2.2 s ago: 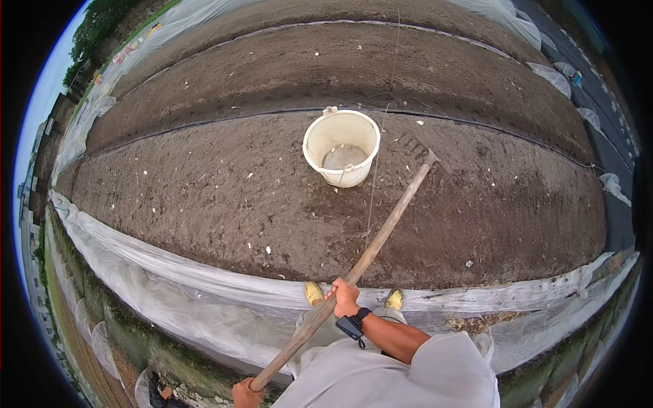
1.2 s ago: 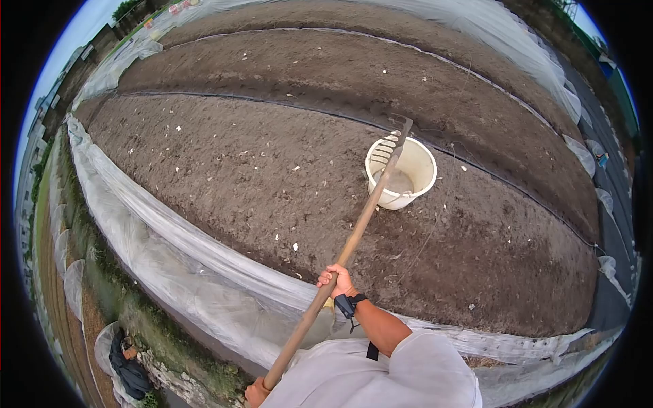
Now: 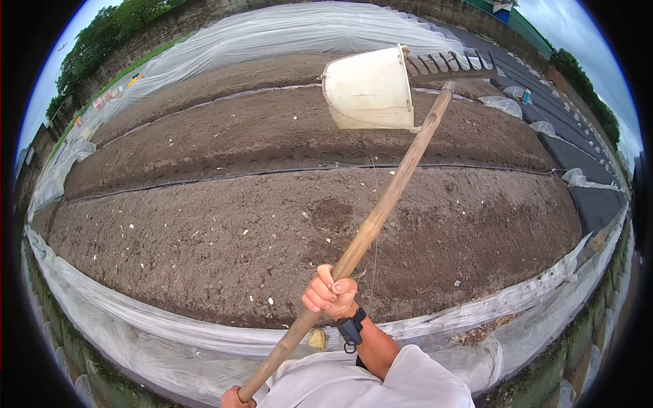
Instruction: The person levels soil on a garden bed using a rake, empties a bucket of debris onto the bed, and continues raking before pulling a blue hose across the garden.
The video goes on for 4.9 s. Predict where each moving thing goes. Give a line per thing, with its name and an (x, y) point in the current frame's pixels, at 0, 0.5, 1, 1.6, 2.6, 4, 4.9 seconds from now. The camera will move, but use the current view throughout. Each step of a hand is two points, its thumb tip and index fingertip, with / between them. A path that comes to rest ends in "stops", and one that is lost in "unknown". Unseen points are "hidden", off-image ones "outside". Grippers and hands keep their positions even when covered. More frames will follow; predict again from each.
wooden-handled metal rake: (371, 226) (443, 298) (490, 367) (515, 366) (494, 359) (552, 254) (519, 276)
white plastic bucket: (368, 90) (541, 226) (557, 346) (556, 353) (548, 349) (526, 356) (534, 348)
left hand: (250, 397)/(240, 391) (246, 360)/(240, 354) (326, 349)/(322, 343) (427, 329)/(429, 327) (401, 319)/(399, 315) (524, 292)/(522, 290) (523, 313)/(519, 311)
right hand: (339, 287)/(336, 288) (407, 343)/(403, 341) (472, 370)/(465, 371) (508, 360)/(503, 362) (477, 344)/(477, 347) (517, 359)/(507, 358) (531, 334)/(522, 334)

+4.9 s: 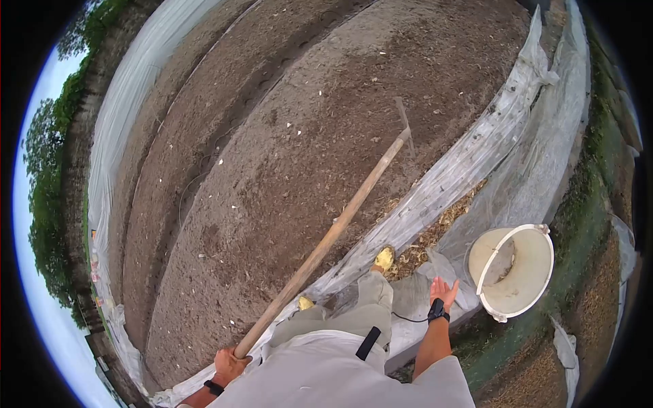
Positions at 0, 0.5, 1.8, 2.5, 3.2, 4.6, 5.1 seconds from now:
wooden-handled metal rake: (335, 233) (239, 328) (240, 348) (207, 358) (196, 332) hidden (204, 325)
left hand: (251, 360)/(242, 358) (199, 382)/(189, 365) (197, 399)/(194, 393) (181, 395)/(179, 393) (210, 401)/(208, 399) unknown
right hand: (457, 280)/(441, 279) (275, 284)/(279, 290) (229, 327)/(231, 330) (233, 338)/(234, 341) (194, 343)/(195, 345) unknown

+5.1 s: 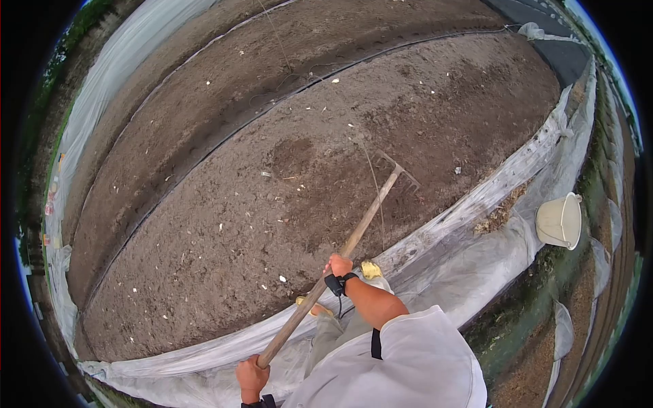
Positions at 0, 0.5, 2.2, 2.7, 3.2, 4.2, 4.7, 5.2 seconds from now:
wooden-handled metal rake: (347, 249) (263, 278) (259, 287) (205, 298) (214, 317) (226, 343) (163, 342) (180, 340)
left hand: (265, 368)/(260, 363) outside/(171, 399) (221, 404)/(213, 396) (188, 391)/(184, 385) (191, 406)/(190, 401) (166, 386)/(163, 379) outside/(126, 402) (154, 397)/(151, 393)
right hand: (330, 257)/(329, 260) (247, 284)/(249, 288) (256, 291)/(257, 295) (215, 295)/(215, 299) (222, 318)/(222, 323) (241, 319)/(242, 323) (171, 329)/(172, 332) (186, 331)/(186, 332)

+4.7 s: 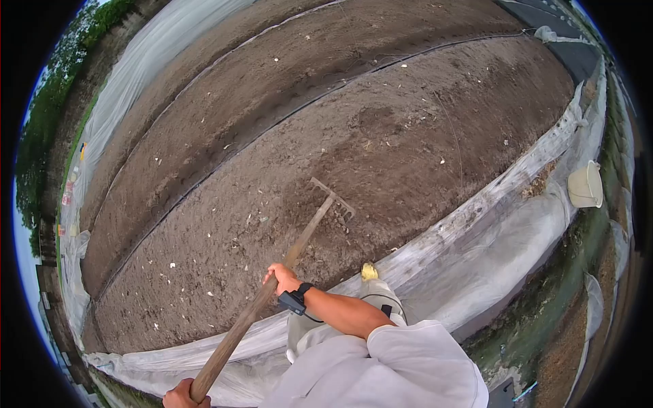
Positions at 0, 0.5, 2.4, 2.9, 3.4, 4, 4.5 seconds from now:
wooden-handled metal rake: (285, 267) (279, 285) (245, 259) (256, 298) (318, 277) (213, 305) (239, 337)
left hand: (206, 398)/(197, 383) (218, 380)/(213, 373) (226, 358)/(223, 356) (228, 402)/(226, 399) (245, 332)/(244, 326) (163, 382)/(159, 376) (172, 366)/(172, 362)
right hand: (273, 266)/(275, 270) (277, 281)/(277, 282) (249, 262)/(250, 265) (249, 315)/(251, 318) (351, 247)/(352, 249) (220, 294)/(222, 299) (275, 314)/(277, 317)

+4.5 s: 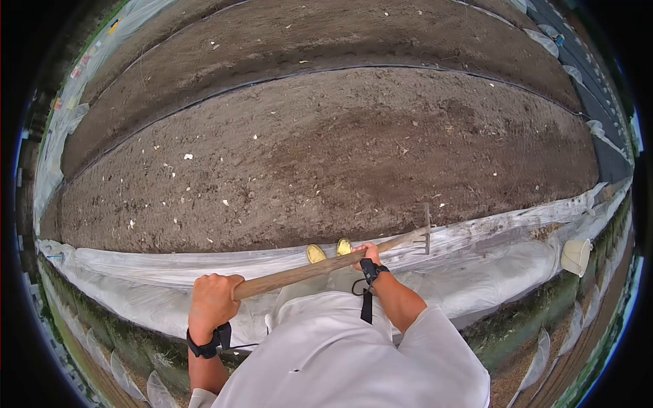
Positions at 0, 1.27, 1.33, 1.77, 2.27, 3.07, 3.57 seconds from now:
wooden-handled metal rake: (345, 260) (243, 274) (257, 266) (279, 217) (256, 257) (205, 252) (229, 280)
left hand: (234, 296)/(238, 287) (192, 380)/(188, 377) (199, 373)/(195, 370) (219, 303)/(214, 296) (163, 354)/(160, 340) (114, 335)/(111, 327) (147, 295)/(148, 292)
right hand: (363, 244)/(365, 247) (228, 295)/(229, 295) (237, 285)/(238, 287) (290, 203)/(290, 206) (237, 267)/(237, 269) (204, 243)/(205, 246) (283, 259)/(283, 264)

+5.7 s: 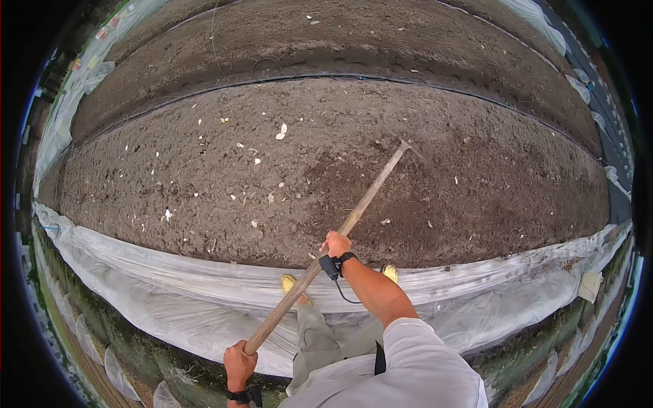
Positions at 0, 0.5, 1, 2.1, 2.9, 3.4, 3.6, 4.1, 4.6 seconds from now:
wooden-handled metal rake: (342, 233) (393, 260) (445, 286) (303, 346) (225, 320) (192, 300) (241, 276) (196, 238) (185, 268)

